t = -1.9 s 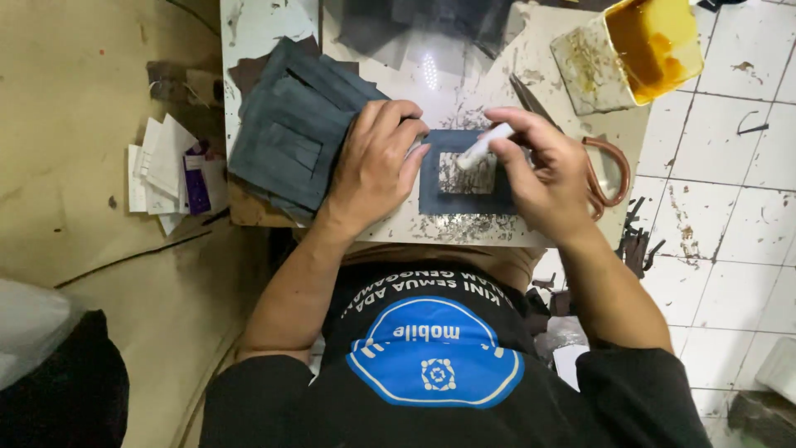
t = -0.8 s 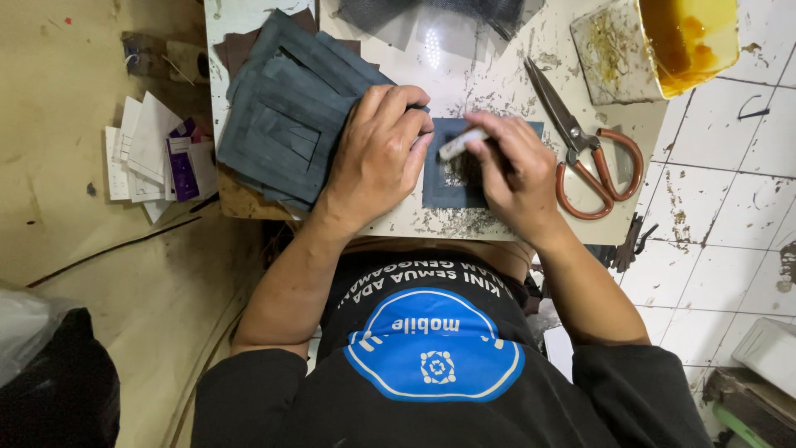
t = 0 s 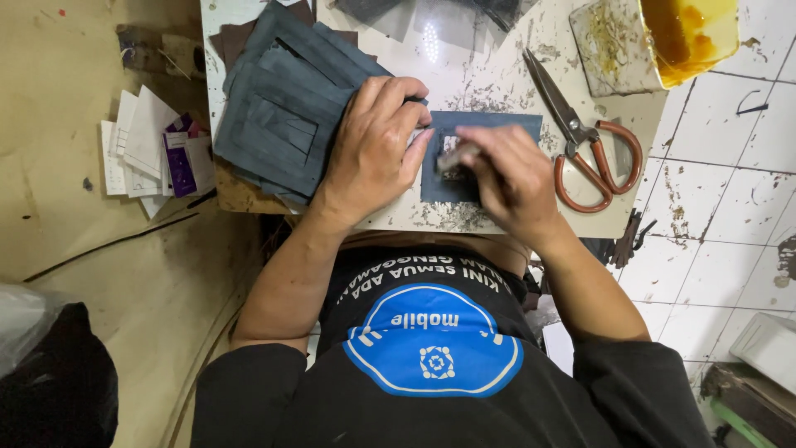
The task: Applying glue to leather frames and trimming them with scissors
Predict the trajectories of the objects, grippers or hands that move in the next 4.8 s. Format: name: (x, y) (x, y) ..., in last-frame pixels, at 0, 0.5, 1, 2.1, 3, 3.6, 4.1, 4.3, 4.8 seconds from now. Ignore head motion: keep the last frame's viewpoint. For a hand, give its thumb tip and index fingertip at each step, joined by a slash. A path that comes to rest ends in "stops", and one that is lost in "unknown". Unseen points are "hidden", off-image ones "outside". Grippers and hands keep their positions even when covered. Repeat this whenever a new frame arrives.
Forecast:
white glue applicator stick: (458, 154) (453, 172) (447, 183) (679, 8) (625, 214) (461, 109) (456, 135) (452, 155) (455, 135)
small blue-grey leather frame: (475, 157) (475, 161) (474, 162) (469, 164) (466, 164) stops
left hand: (431, 130)/(424, 121) (428, 130)/(424, 124) (427, 130)/(423, 126) (474, 88)/(499, 91) (428, 125)/(432, 98) stops
right hand: (466, 153)/(458, 134) (459, 174)/(449, 153) (463, 189)/(444, 166) (687, 1)/outside (651, 211)/(651, 176) (470, 101)/(467, 80) (461, 130)/(456, 110) (457, 148)/(449, 129) (465, 124)/(450, 107)

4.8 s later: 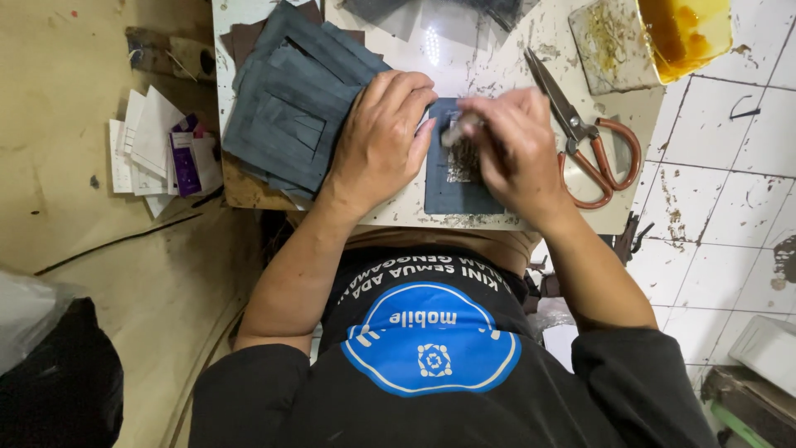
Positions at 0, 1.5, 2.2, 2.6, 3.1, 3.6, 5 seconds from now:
white glue applicator stick: (460, 129) (449, 183) (704, 19) (677, 10) (694, 74) (464, 137) (450, 181)
small blue-grey leather frame: (465, 156) (471, 155) (504, 205) (472, 166) (470, 169) (461, 166) (465, 165)
left hand: (435, 122)/(436, 90) (438, 124)/(432, 102) (496, 159)/(509, 159) (505, 126)/(529, 99) (432, 133)/(436, 116) (426, 135)/(430, 118) (430, 137)/(428, 116)
right hand: (470, 118)/(456, 101) (460, 190)/(444, 170) (723, 9)/outside (686, 5)/outside (710, 64)/(702, 36) (473, 131)/(466, 111) (456, 182)/(450, 164)

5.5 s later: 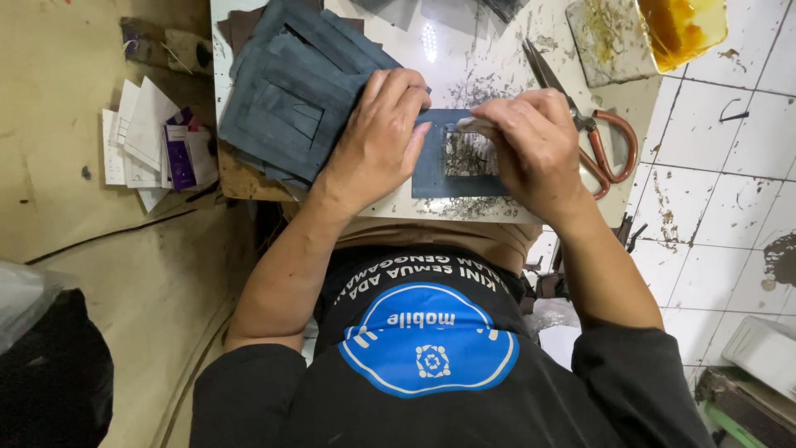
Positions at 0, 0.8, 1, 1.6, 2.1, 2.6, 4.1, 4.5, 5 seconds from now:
white glue applicator stick: (475, 124) (501, 126) (615, 89) outside (699, 31) (452, 126) (438, 191) (436, 179) (442, 199)
left hand: (432, 128)/(427, 111) (431, 128)/(427, 115) (429, 120)/(439, 121) (517, 98)/(543, 70) (428, 106)/(426, 86) (423, 117)/(412, 97) (429, 118)/(409, 102) (429, 117)/(408, 100) (430, 119)/(418, 107)
right hand: (486, 118)/(477, 108) (501, 125)/(502, 108) (636, 87)/(642, 77) outside (723, 6)/outside (464, 120)/(455, 99) (450, 198)/(435, 181) (450, 182)/(434, 167) (454, 206)/(440, 193)

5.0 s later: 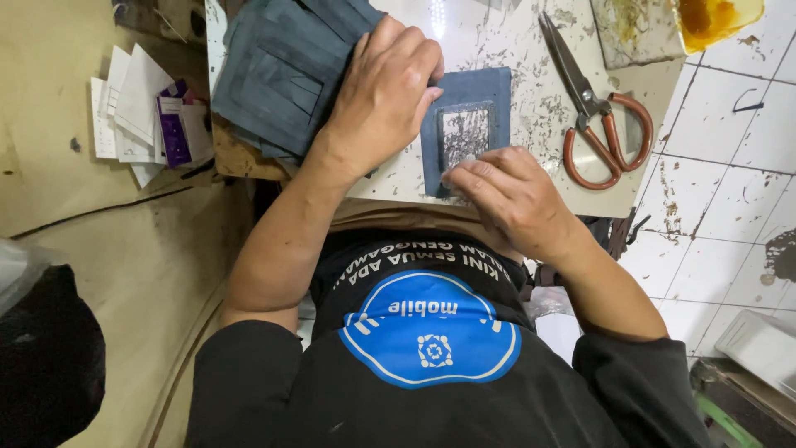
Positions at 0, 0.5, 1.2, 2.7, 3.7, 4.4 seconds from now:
white glue applicator stick: (453, 180) (522, 135) (589, 20) (584, 30) stops
small blue-grey leather frame: (465, 132) (476, 126) (484, 139) (495, 135) stops
left hand: (442, 94)/(431, 80) (435, 88)/(431, 76) (448, 173)/(420, 156) (462, 154)/(453, 165) (460, 139)/(442, 152) (459, 136)/(443, 149)
right hand: (465, 187)/(450, 173) (547, 150)/(536, 142) (596, 76)/(586, 44) (528, 160)/(533, 153) (534, 137)/(535, 125) (532, 139)/(530, 122)

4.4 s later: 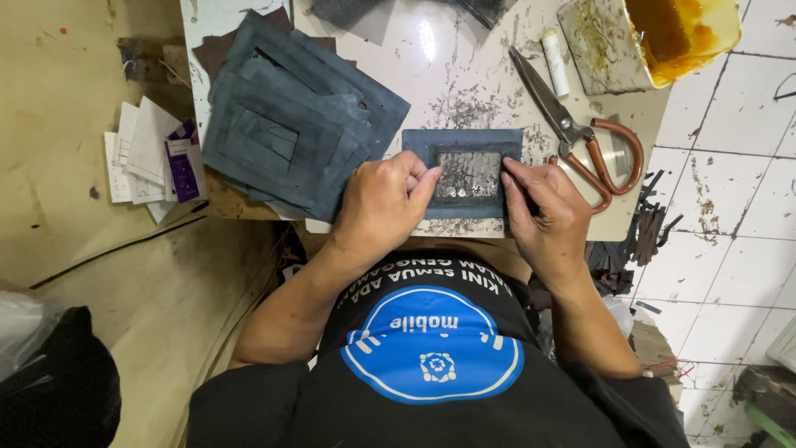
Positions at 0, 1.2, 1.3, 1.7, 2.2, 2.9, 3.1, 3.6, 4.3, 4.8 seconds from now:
scissors with red-brown handles: (571, 132) (571, 132) (571, 132) (571, 132) (571, 132) (563, 192) (544, 252) (520, 252) (534, 263) (544, 263)
clear plastic film piece: (470, 177) (469, 177) (469, 177) (472, 175) (483, 183) (480, 176) (485, 175) (492, 193) (516, 213) (536, 226)
left hand: (435, 174)/(421, 185) (435, 175)/(420, 188) (435, 174)/(420, 187) (440, 177)/(422, 190) (504, 195)/(496, 177) (497, 168)/(481, 170) (503, 171)/(486, 173) (514, 196)/(498, 196) (538, 217)/(520, 213) (558, 234)/(544, 228)
right hand: (507, 174)/(502, 159) (506, 176)/(522, 157) (506, 176)/(523, 157) (516, 177)/(540, 158) (524, 182)/(562, 162) (542, 237)/(568, 182) (551, 284)/(513, 246) (509, 291)/(500, 264) (527, 306)/(509, 268) (535, 307)/(520, 273)

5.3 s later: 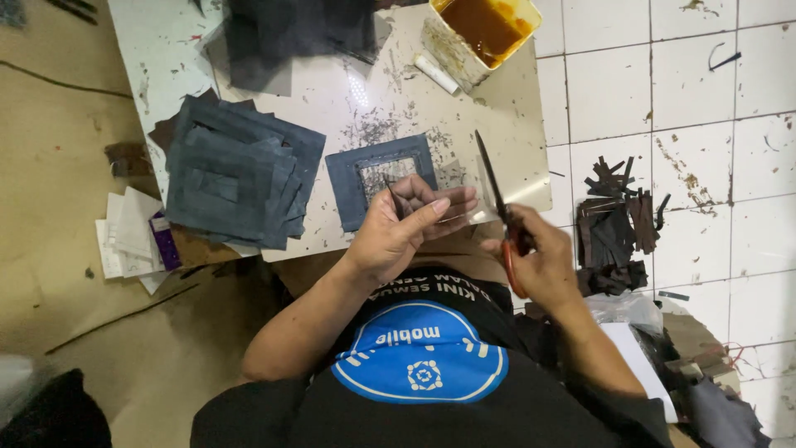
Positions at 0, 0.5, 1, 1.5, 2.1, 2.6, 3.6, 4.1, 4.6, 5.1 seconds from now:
scissors with red-brown handles: (505, 215) (487, 138) stops
clear plastic film piece: (433, 203) (392, 198) (392, 183) (389, 180) (388, 180) (387, 180) (388, 181) (389, 180) (388, 179) (396, 183)
left hand: (448, 202)/(438, 206) (392, 195)/(393, 191) (363, 199)/(361, 206) (359, 195)/(356, 207) (360, 196)/(353, 206) (361, 195)/(354, 208) (359, 192)/(351, 204) (362, 193)/(353, 205) (362, 194)/(349, 203) (383, 199)/(397, 171)
right hand: (475, 244)/(496, 217) (478, 165)/(476, 156) (423, 178)/(432, 188) (418, 172)/(431, 184) (416, 174)/(430, 186) (418, 174)/(430, 185) (418, 173)/(432, 184) (418, 173)/(432, 185) (416, 175)/(425, 165) (427, 186)/(403, 156)

